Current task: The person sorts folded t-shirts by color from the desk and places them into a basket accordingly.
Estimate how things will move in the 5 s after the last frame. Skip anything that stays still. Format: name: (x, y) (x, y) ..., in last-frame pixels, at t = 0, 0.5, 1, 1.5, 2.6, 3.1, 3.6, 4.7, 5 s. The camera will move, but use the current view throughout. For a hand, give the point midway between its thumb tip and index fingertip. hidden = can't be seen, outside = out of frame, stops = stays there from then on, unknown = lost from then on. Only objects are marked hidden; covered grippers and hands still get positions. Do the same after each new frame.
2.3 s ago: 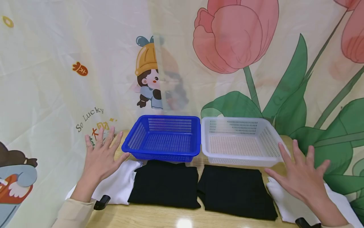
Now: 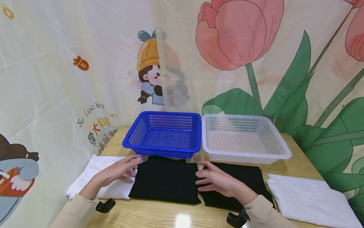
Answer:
folded black t-shirt: (166, 181) (166, 181) (166, 180) (167, 180) (161, 141) (164, 130) (164, 132) (164, 136) (165, 136)
left hand: (138, 160) (140, 164) (147, 167) (148, 172) (141, 132) (147, 122) (148, 127) (151, 134) (149, 133)
right hand: (196, 168) (197, 170) (189, 172) (183, 176) (180, 137) (179, 127) (178, 130) (176, 135) (176, 130)

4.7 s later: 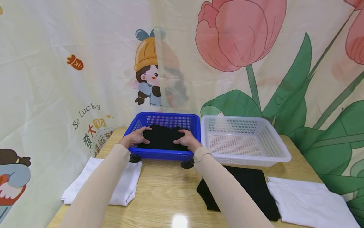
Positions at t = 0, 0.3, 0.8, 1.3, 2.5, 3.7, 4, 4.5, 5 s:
folded black t-shirt: (238, 192) (238, 192) (238, 192) (238, 192) (240, 191) (214, 189) (205, 188) (182, 185) (169, 154)
left hand: (148, 136) (147, 135) (157, 132) (179, 157) (205, 176) (194, 178) (186, 179) (161, 171) (149, 144)
right hand: (175, 136) (175, 132) (208, 129) (245, 159) (261, 179) (229, 182) (218, 182) (198, 180) (185, 151)

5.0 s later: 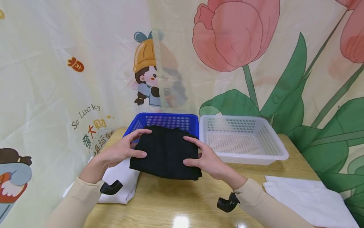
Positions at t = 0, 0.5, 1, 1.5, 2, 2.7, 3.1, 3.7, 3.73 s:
folded black t-shirt: (166, 153) (162, 132) (161, 132) (162, 134) (162, 136) stops
left hand: (147, 143) (147, 123) (147, 125) (149, 129) (149, 134) (149, 134) (152, 127) (181, 141) (184, 143)
right hand: (182, 150) (175, 128) (172, 128) (173, 132) (172, 135) (173, 138) (182, 133) (245, 154) (248, 156)

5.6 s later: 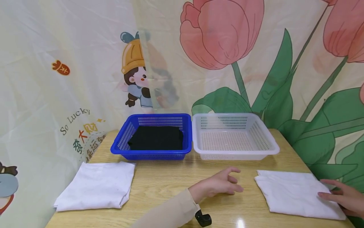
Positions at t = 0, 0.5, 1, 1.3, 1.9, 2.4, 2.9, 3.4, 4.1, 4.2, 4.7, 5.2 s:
folded white t-shirt: hidden (273, 189) (261, 187) (254, 186) (247, 182) (246, 147) (234, 129) (230, 132) (229, 134) (229, 135) (228, 138) (229, 139)
left hand: (241, 181) (242, 180) (239, 179) (235, 182) (227, 178) (226, 143) (218, 126) (217, 129) (216, 132) (216, 133) (214, 136) (214, 138)

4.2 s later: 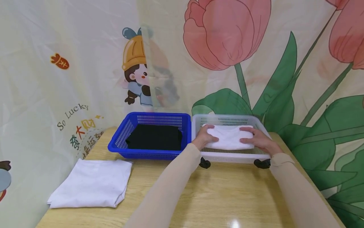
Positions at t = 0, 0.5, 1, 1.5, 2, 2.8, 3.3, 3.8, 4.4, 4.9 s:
folded white t-shirt: (229, 137) (228, 140) (229, 142) (229, 143) (225, 144) stops
folded white t-shirt: (94, 184) (94, 184) (94, 184) (94, 184) (94, 184) (94, 184) (94, 184) (94, 184) (94, 184) (104, 186)
left hand: (216, 134) (213, 138) (213, 140) (215, 140) (217, 135) (182, 127) (120, 149) (88, 162) (78, 170) (90, 175)
right hand: (239, 135) (239, 139) (239, 141) (239, 141) (239, 138) (220, 141) (184, 171) (154, 179) (146, 179) (146, 179)

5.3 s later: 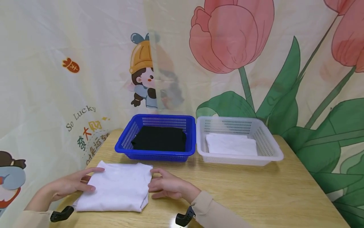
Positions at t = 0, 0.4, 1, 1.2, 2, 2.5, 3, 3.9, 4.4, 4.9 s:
folded white t-shirt: (117, 187) (118, 189) (128, 189) (135, 189) (193, 184) (227, 153) (239, 133) (236, 139) stops
left hand: (96, 181) (100, 182) (114, 182) (121, 181) (174, 176) (207, 145) (220, 125) (220, 131) (219, 133) (219, 135)
right hand: (148, 180) (146, 177) (145, 178) (149, 180) (206, 174) (243, 146) (252, 126) (246, 132) (244, 134) (244, 136)

